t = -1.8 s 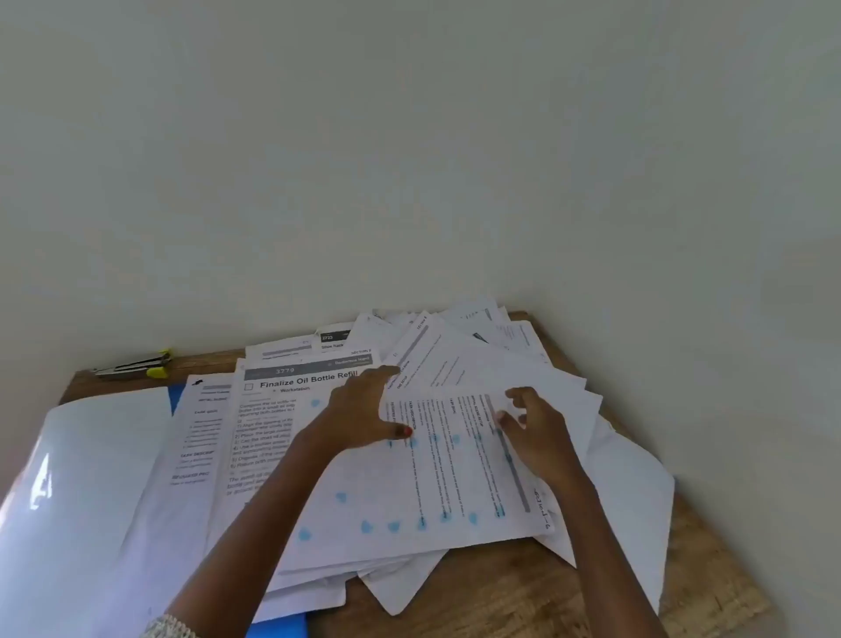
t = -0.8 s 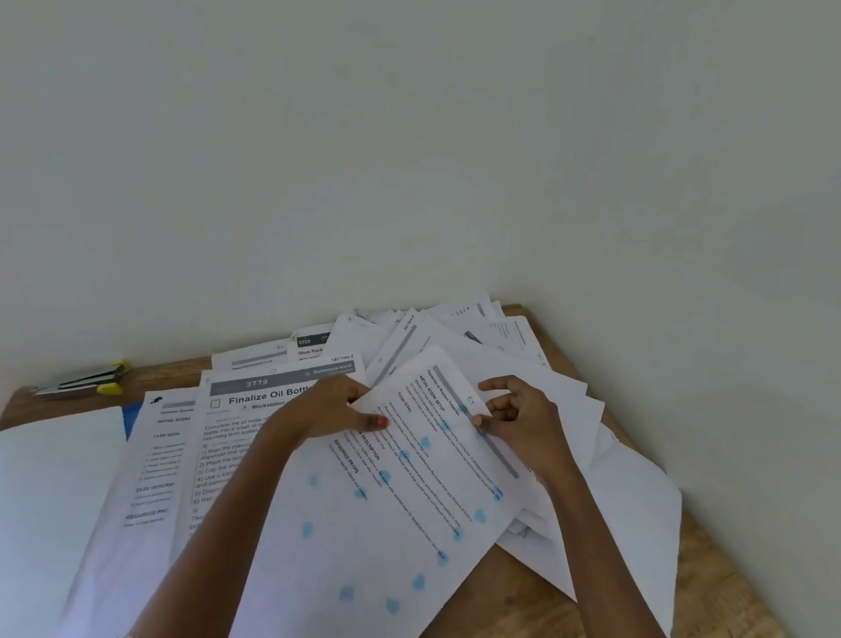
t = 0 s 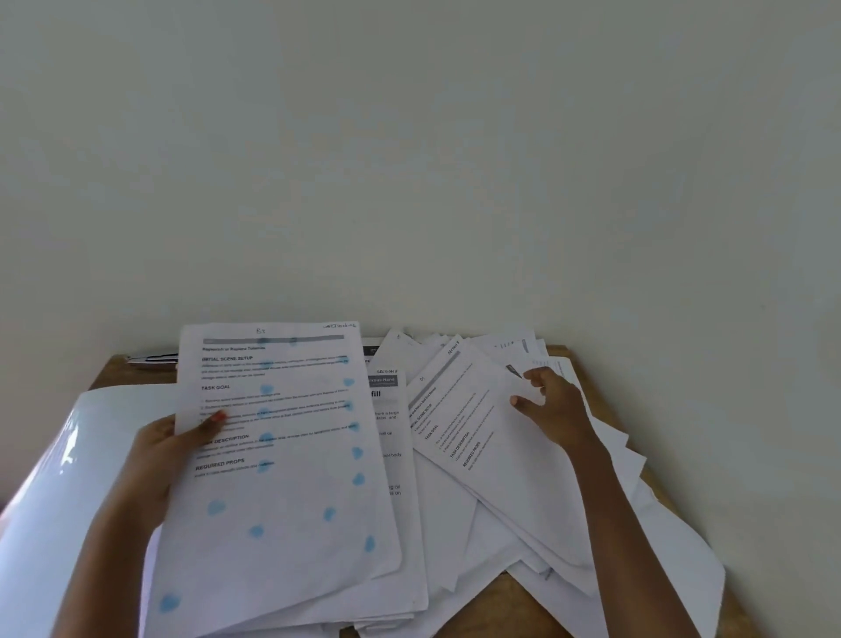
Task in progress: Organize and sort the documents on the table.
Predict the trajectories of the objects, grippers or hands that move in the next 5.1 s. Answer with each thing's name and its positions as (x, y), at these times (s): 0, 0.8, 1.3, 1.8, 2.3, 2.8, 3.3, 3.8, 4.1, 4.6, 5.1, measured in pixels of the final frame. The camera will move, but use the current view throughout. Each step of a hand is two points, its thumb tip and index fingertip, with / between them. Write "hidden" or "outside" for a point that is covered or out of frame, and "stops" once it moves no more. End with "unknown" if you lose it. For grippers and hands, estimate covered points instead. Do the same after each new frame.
printed sheet with blue spots: (276, 467) (279, 467) (179, 497) (109, 526) (42, 518) (111, 483) (49, 500) (68, 492) (75, 500) (136, 497) (171, 496)
'Finalize Oil Bottle Refill' sheet: (394, 474) (394, 474) (354, 491) (318, 491) (396, 426) (400, 440) (270, 409) stops
text sheet with dark header bar: hidden hidden hidden hidden (278, 497) (278, 497) (275, 480) (317, 461) (299, 456) (330, 452) (339, 454)
left hand: (227, 421)/(231, 421) (223, 415)/(225, 413) (108, 453)/(114, 451) (27, 479)/(38, 475) outside (41, 434)/(48, 433) outside outside/(13, 444) (11, 451)/(24, 450) (80, 446)/(89, 447) (122, 441)/(127, 437)
right hand: (510, 399)/(525, 378) (489, 397)/(510, 372) (379, 434)/(416, 418) (364, 456)/(409, 425) (467, 386)/(480, 385) (465, 395)/(477, 364) (194, 472)/(258, 401) (286, 442)/(314, 401) (314, 410)/(303, 363) (310, 461)/(309, 436) (322, 413)/(335, 400)

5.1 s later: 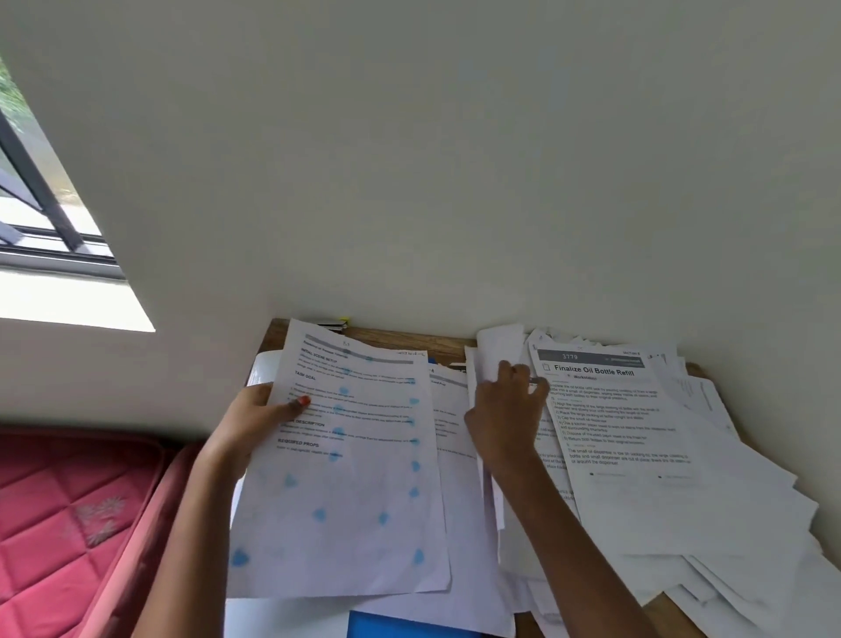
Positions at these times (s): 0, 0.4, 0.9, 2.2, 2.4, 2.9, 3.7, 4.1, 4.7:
printed sheet with blue spots: (347, 460) (395, 456) (392, 439) stops
'Finalize Oil Bottle Refill' sheet: (620, 445) (620, 445) (620, 445) (681, 422) (649, 412) (670, 397) (447, 434) (433, 441) (518, 423)
text sheet with dark header bar: (526, 454) (559, 456) (514, 432) (554, 472) (554, 472) (554, 472) (554, 472) (546, 475) (612, 439)
left hand: (307, 404)/(308, 400) (354, 417)/(334, 387) (496, 395)/(499, 403) (538, 407)/(518, 390) (533, 401)/(528, 387) (521, 406)/(494, 381) (354, 405)/(352, 388) (341, 409)/(348, 396) (407, 420)/(393, 388)
right hand: (477, 404)/(485, 392) (545, 394)/(549, 401) (499, 391)/(496, 361) (586, 442)/(581, 422) (561, 451)/(560, 431) (597, 407)/(596, 395) (548, 417)/(567, 404) (536, 429)/(566, 402) (590, 406)/(567, 385)

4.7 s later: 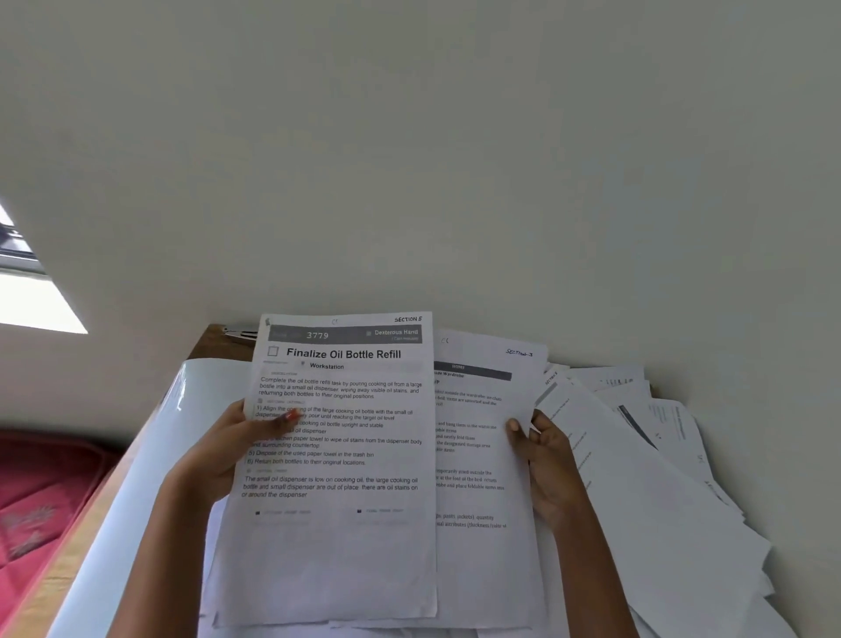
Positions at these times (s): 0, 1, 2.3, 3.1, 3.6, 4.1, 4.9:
'Finalize Oil Bottle Refill' sheet: (335, 460) (324, 445) (315, 426) (373, 431) (392, 442) (402, 441) (444, 469)
text sheet with dark header bar: (480, 474) (432, 471) (423, 471) (474, 482) (502, 507) (512, 526) hidden
text sheet with grey header bar: (644, 513) (644, 513) (644, 513) (612, 499) (615, 504) (550, 487) (561, 487)
sheet with photos and QR code: hidden hidden hidden hidden hidden (672, 519) (630, 538)
left hand: (304, 440)/(314, 402) (298, 414)/(291, 389) (271, 399)/(275, 382) (326, 397)/(332, 377) (341, 401)/(347, 381) (343, 399)/(355, 379) (399, 419)/(400, 398)
right hand: (509, 429)/(501, 403) (478, 402)/(460, 401) (474, 378)/(463, 350) (565, 415)/(571, 370) (562, 426)/(587, 394) (537, 386)/(549, 401) (637, 470)/(663, 453)

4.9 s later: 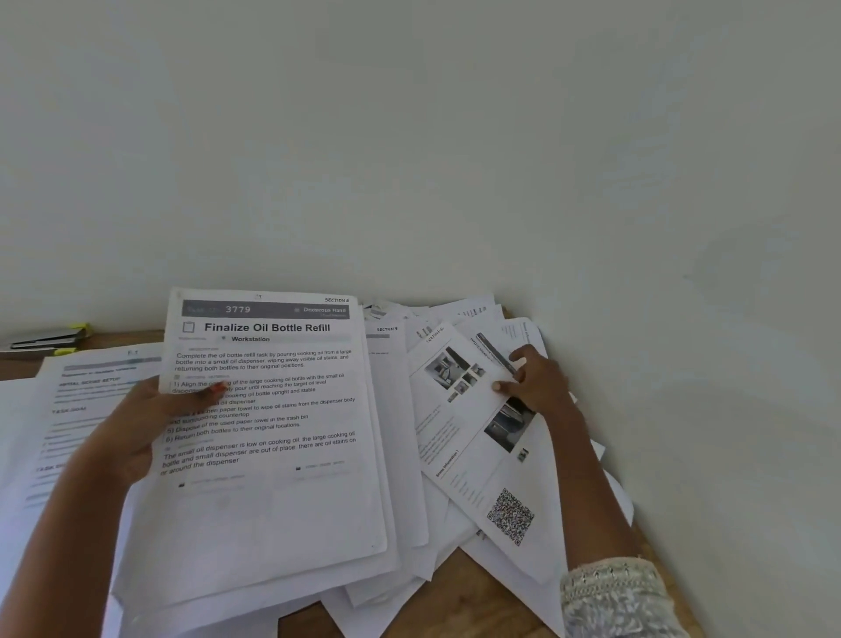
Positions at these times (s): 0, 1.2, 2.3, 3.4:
'Finalize Oil Bottle Refill' sheet: (259, 441) (238, 435) (217, 433) (92, 430)
sheet with photos and QR code: (489, 447) (420, 385) (399, 388) (299, 429)
left hand: (227, 400)/(233, 377) (191, 395)/(202, 370) (162, 406)/(174, 378) outside
right hand: (492, 386)/(513, 365) (470, 339)/(464, 340) (433, 342)/(428, 340) (309, 388)/(309, 377)

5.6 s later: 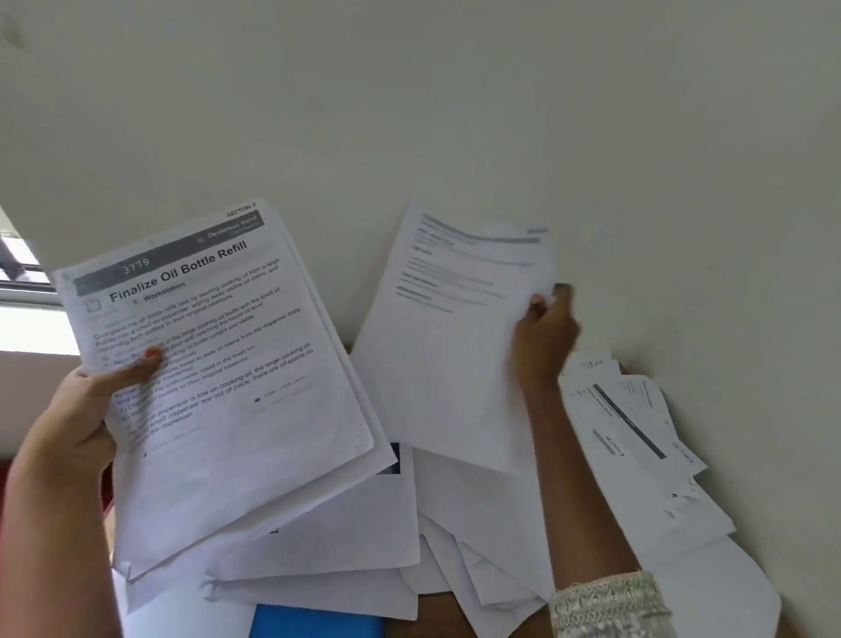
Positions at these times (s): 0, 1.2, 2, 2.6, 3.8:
'Finalize Oil Bottle Refill' sheet: (217, 375) (401, 425) (381, 412) (370, 415) (390, 446)
text sheet with grey header bar: (453, 335) (340, 356) stops
text sheet with handwritten section label and blank back: (486, 506) (486, 506) (518, 475) (546, 454) (486, 465)
left hand: (141, 362)/(133, 337) (376, 385)/(377, 372) (348, 380)/(352, 362) (338, 383)/(343, 367) (403, 408)/(404, 389)
right hand: (548, 303)/(551, 290) (547, 439)/(598, 429) (559, 417)/(603, 407) (603, 371)/(612, 370) (506, 394)/(521, 372)

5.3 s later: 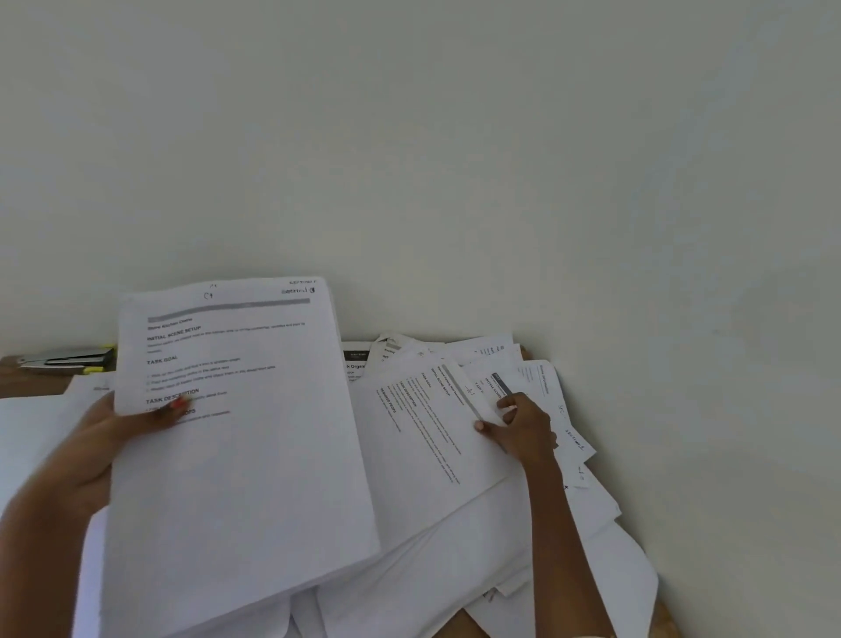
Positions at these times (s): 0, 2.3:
text sheet with handwritten section label and blank back: (236, 454) (316, 449)
sheet with long lines of text: (427, 447) (164, 421)
sheet with thin dark stripe: (559, 447) (526, 428)
left hand: (182, 412)/(197, 382) (267, 413)/(290, 399)
right hand: (472, 423)/(499, 410) (545, 432)/(583, 425)

